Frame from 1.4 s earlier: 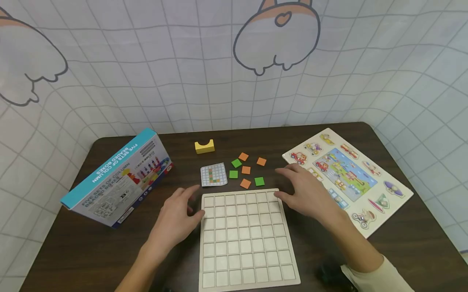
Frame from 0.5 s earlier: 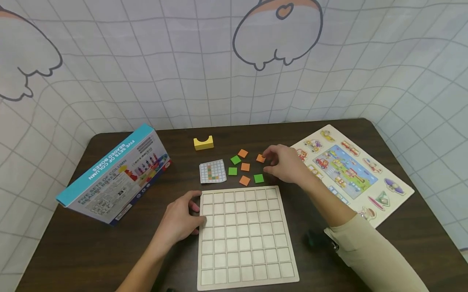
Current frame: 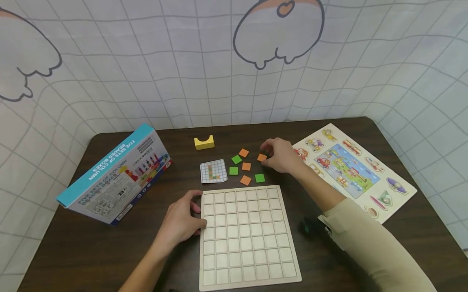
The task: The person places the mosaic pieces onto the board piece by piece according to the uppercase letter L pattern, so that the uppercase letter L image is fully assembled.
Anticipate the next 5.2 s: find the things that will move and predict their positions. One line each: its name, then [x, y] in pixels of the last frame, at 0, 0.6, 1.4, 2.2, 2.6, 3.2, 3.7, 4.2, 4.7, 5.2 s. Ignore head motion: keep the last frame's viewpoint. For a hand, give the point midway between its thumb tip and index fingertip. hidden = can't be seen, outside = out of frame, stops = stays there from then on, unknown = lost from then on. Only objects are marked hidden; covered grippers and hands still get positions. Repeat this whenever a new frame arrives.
orange square mosaic tile: [262, 157] [261, 159] [264, 158] [263, 163] [256, 173] [242, 196] [235, 205] stops
right hand: [260, 156] [258, 158] [262, 158] [260, 163] [254, 173] [241, 196] [233, 204] stops

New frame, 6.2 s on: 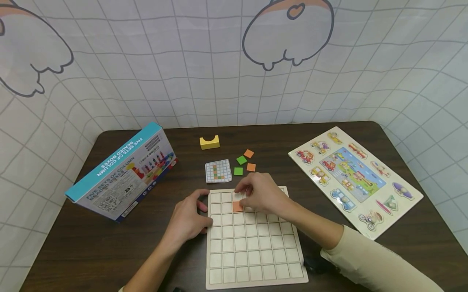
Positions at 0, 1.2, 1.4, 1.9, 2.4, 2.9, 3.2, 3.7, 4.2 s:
green square mosaic tile: hidden [265, 179] [264, 178] [264, 179] [264, 178] [264, 177] [263, 178] [259, 184] [254, 196]
right hand: [238, 197] [265, 176] [264, 177] [262, 178] [262, 177] [262, 176] [262, 177] [258, 184] [252, 195]

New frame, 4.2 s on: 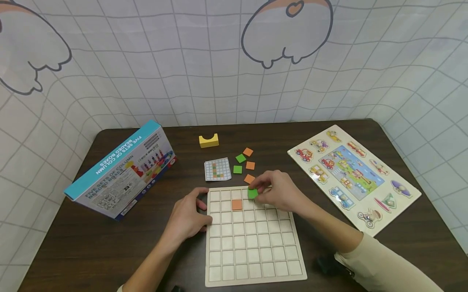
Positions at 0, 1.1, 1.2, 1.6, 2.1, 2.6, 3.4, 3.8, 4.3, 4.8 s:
green square mosaic tile: [253, 194] [239, 214] stops
right hand: [252, 193] [239, 212] [238, 213] [238, 214] [238, 214] [238, 213] [245, 195] [249, 181] [247, 178] [246, 177]

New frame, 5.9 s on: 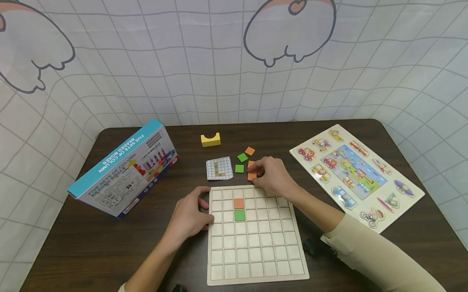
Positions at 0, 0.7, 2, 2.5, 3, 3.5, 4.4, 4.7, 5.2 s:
orange square mosaic tile: [252, 176] [253, 178] [246, 212] [243, 225] stops
right hand: [250, 176] [251, 178] [245, 211] [241, 223] [239, 227] [238, 226] [240, 217] [243, 206] [246, 182]

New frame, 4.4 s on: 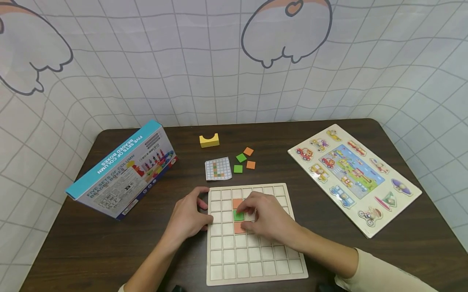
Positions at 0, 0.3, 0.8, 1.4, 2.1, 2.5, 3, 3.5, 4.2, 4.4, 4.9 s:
green square mosaic tile: [238, 169] [238, 169] [238, 169] [238, 170] [238, 169] [238, 170] [238, 169] [238, 170] [238, 174] [239, 175] [241, 179]
right hand: [239, 217] [242, 206] [245, 182] [238, 173] [236, 172] [236, 171] [236, 169] [235, 170] [236, 174] [236, 176] [238, 180]

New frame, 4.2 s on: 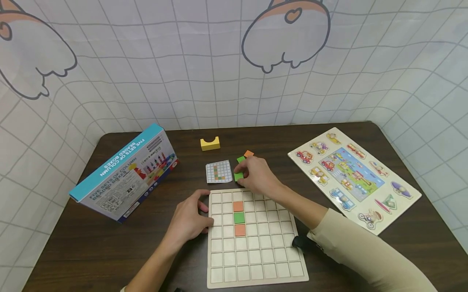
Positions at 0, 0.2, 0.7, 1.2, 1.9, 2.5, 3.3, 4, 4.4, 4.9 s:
green square mosaic tile: [238, 177] [239, 178] [242, 182] [244, 187] [245, 196] [245, 208] [241, 230] [241, 242] stops
right hand: [236, 176] [237, 178] [239, 182] [241, 188] [243, 196] [244, 206] [242, 227] [242, 239] stops

